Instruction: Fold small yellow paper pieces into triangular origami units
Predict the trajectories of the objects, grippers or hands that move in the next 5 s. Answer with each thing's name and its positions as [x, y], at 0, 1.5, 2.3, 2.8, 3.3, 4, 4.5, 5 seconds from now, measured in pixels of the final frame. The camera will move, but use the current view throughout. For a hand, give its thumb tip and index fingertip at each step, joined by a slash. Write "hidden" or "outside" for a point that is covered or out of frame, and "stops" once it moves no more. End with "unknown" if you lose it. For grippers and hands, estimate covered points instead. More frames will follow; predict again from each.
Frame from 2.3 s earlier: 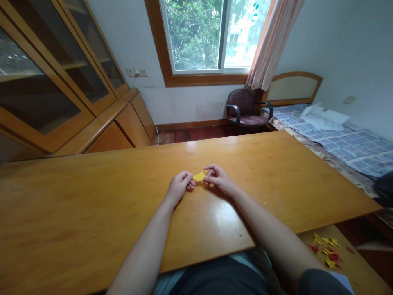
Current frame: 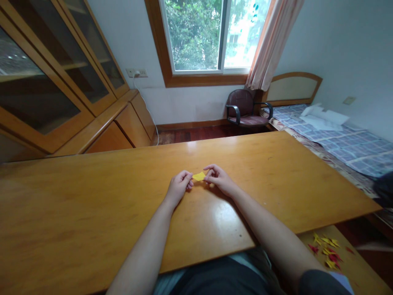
left hand: [193, 174]/[192, 180] [198, 181]/[196, 185] [194, 178]/[196, 184] [195, 180]/[196, 185] [197, 179]/[196, 182] [197, 180]/[197, 181] [197, 180]/[197, 184] [199, 182]/[198, 186]
right hand: [205, 180]/[205, 171] [204, 179]/[204, 172] [204, 180]/[204, 171] [204, 180]/[204, 171] [202, 181]/[203, 173] [200, 182]/[201, 183] stops

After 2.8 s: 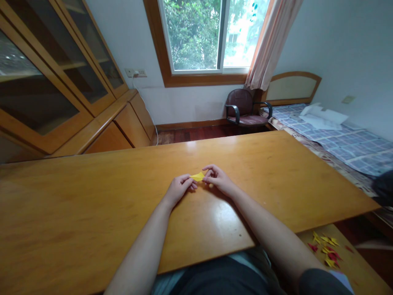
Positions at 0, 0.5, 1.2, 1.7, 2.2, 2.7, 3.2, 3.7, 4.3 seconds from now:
right hand: [203, 179]/[204, 171] [202, 181]/[202, 172] [199, 182]/[200, 183] [200, 181]/[202, 185] [201, 181]/[202, 185] [201, 181]/[201, 186] [201, 180]/[203, 184] stops

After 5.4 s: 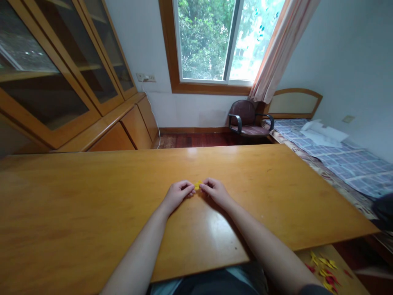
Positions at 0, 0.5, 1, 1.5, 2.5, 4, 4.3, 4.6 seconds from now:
left hand: [195, 186]/[195, 191] [195, 187]/[195, 190] [195, 186]/[195, 190] [193, 181]/[193, 179] [197, 186]/[195, 175] [197, 185]/[197, 186] stops

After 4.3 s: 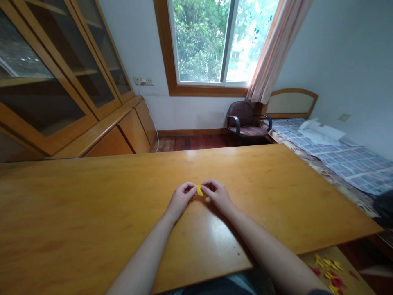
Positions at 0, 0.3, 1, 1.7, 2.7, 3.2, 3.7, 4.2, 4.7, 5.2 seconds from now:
left hand: [197, 188]/[197, 190] [199, 188]/[199, 191] [196, 186]/[198, 189] [199, 188]/[200, 190] [198, 187]/[200, 190] [196, 186]/[196, 187] [200, 189]/[197, 193] [201, 192]/[197, 195] [203, 195]/[200, 199] [204, 197]/[199, 200]
right hand: [202, 188]/[202, 187] [202, 188]/[202, 189] [202, 191]/[198, 191] [201, 190]/[200, 189] [201, 190]/[203, 189] [202, 190]/[202, 184] [203, 188]/[204, 180] [203, 190]/[204, 179] [203, 191]/[204, 182] [201, 193]/[201, 185]

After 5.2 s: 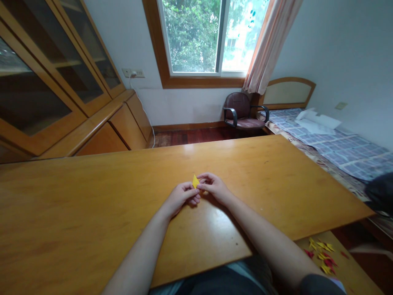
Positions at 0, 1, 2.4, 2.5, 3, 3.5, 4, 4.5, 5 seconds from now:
left hand: [201, 191]/[196, 194] [199, 188]/[198, 197] [193, 181]/[193, 189] [194, 181]/[191, 192] [196, 183]/[194, 186] [196, 186]/[195, 190] [196, 185]/[196, 190] stops

